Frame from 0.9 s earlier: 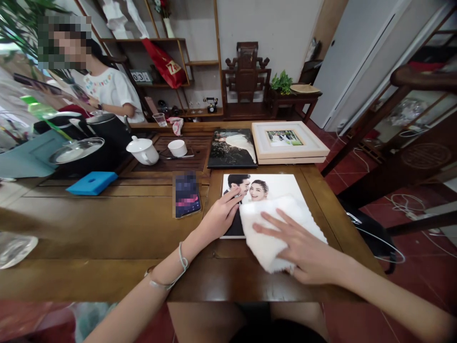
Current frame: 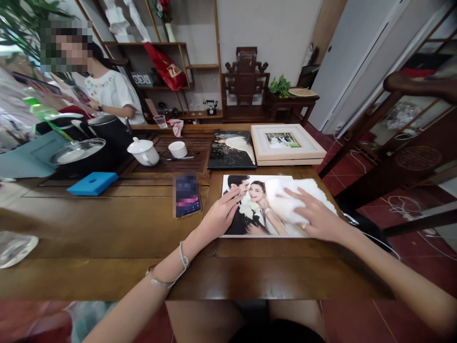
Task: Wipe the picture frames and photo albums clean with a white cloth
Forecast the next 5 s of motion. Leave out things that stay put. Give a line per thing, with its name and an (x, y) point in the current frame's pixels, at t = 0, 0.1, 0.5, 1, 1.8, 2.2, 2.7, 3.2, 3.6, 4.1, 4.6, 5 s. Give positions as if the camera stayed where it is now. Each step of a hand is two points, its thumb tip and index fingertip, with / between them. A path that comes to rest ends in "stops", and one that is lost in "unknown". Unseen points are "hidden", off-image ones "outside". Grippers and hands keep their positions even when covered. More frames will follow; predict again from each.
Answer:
white cloth: (300, 203) (298, 220) (283, 197) (278, 226) (273, 206) (280, 217) (257, 228) (271, 188) (262, 221) (301, 228) (365, 230) (326, 246)
white wedding photo plaque with yellow stand: (262, 205) (262, 205) (262, 205) (262, 205) (262, 205) (262, 205) (262, 205) (262, 205) (265, 207) (271, 217) (322, 174) (290, 194)
left hand: (237, 205)/(246, 196) (237, 205)/(246, 196) (237, 205)/(246, 196) (237, 205)/(246, 197) (238, 204)/(246, 199) (237, 205)/(245, 198) (232, 197)/(240, 188) (241, 208)/(245, 204) (225, 199)/(220, 188) (238, 197)/(236, 193) (245, 199)/(238, 190) (243, 193)/(245, 190)
right hand: (301, 222)/(291, 222) (308, 248)/(296, 250) (283, 210)/(275, 209) (287, 253)/(269, 252) (273, 233)/(258, 231) (290, 241)/(277, 243) (260, 259)/(243, 257) (266, 197)/(254, 196) (280, 247)/(259, 250) (299, 250)/(287, 251) (332, 205)/(348, 194) (327, 209)/(328, 195)

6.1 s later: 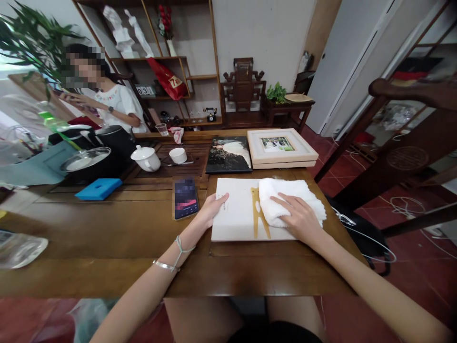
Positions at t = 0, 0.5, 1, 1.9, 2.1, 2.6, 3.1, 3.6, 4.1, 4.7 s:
white cloth: (290, 202) (290, 201) (290, 201) (279, 188) (279, 189) (279, 190) (282, 193) (270, 227) (270, 220) (287, 202)
left hand: (233, 194)/(231, 197) (236, 210)/(224, 195) (236, 209)/(229, 203) (238, 209)/(241, 196) (237, 207)/(241, 196) (233, 205)/(236, 192) stops
right hand: (282, 211)/(284, 222) (287, 211)/(282, 219) (286, 211)/(278, 216) (280, 207)/(268, 204) (279, 207)/(268, 204) (281, 209)/(271, 205) (284, 210)/(272, 208) (274, 246)/(273, 246) (273, 242)/(267, 240) (284, 221)/(274, 216)

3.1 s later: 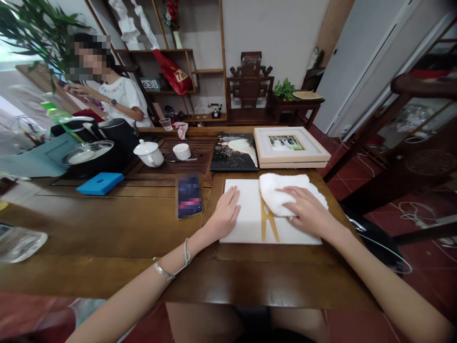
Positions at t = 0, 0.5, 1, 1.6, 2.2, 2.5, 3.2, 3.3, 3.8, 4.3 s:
white cloth: (291, 195) (278, 231) (278, 223) (297, 205) (294, 190) (296, 219) (280, 204) (275, 224) (270, 205) (271, 211)
right hand: (293, 214)/(281, 211) (283, 253)/(282, 253) (281, 247)/(274, 245) (293, 225)/(282, 220) (287, 201)/(277, 196) (291, 236)/(274, 229) (267, 228)/(254, 221) (264, 252)/(252, 245) (258, 231)/(248, 225) (262, 219)/(258, 218)

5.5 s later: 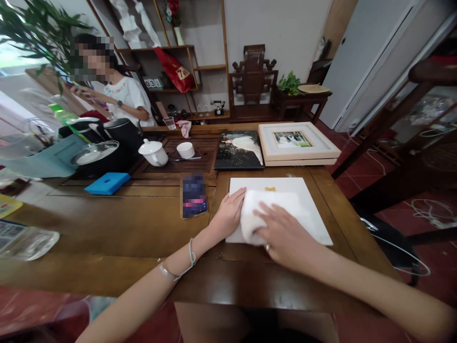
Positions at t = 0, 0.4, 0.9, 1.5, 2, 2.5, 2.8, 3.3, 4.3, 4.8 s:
white cloth: (271, 216) (273, 238) (280, 190) (286, 191) (308, 229) (309, 185) (321, 233) (305, 191) (304, 190) (313, 215)
right hand: (266, 241)/(255, 233) (243, 252)/(244, 236) (273, 206)/(261, 200) (288, 207)/(272, 203) (315, 253)/(299, 255) (311, 200)/(294, 199) (329, 257)/(317, 265) (308, 205)/(292, 202) (303, 207)/(287, 201) (304, 221)/(293, 219)

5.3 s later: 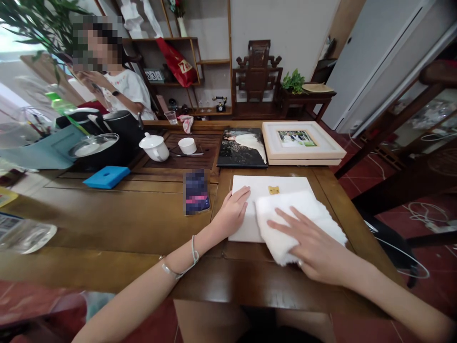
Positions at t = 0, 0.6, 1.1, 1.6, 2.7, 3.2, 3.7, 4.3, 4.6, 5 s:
white cloth: (297, 225) (285, 191) (281, 223) (285, 245) (287, 236) (285, 195) (297, 201) (336, 249) (312, 199) (331, 229)
right hand: (305, 255)/(288, 258) (271, 208)/(261, 202) (271, 252)/(262, 243) (274, 275)/(267, 267) (285, 262)/(275, 261) (282, 218)/(267, 212) (300, 220)/(288, 218) (362, 286)/(338, 285) (317, 215)/(304, 212) (344, 259)/(320, 256)

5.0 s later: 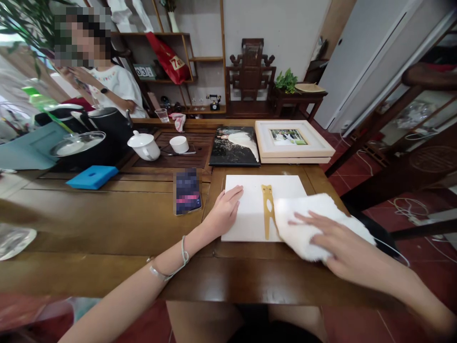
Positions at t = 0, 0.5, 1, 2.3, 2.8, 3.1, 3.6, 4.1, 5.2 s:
white cloth: (320, 225) (302, 192) (312, 239) (281, 186) (293, 229) (280, 190) (286, 244) (281, 188) (276, 183)
right hand: (332, 253)/(309, 251) (307, 204)/(295, 202) (337, 269)/(316, 273) (280, 199)/(275, 194) (303, 258)/(296, 256) (284, 207)/(270, 198) (313, 267)/(274, 257) (285, 207)/(265, 199) (281, 190)/(265, 184)

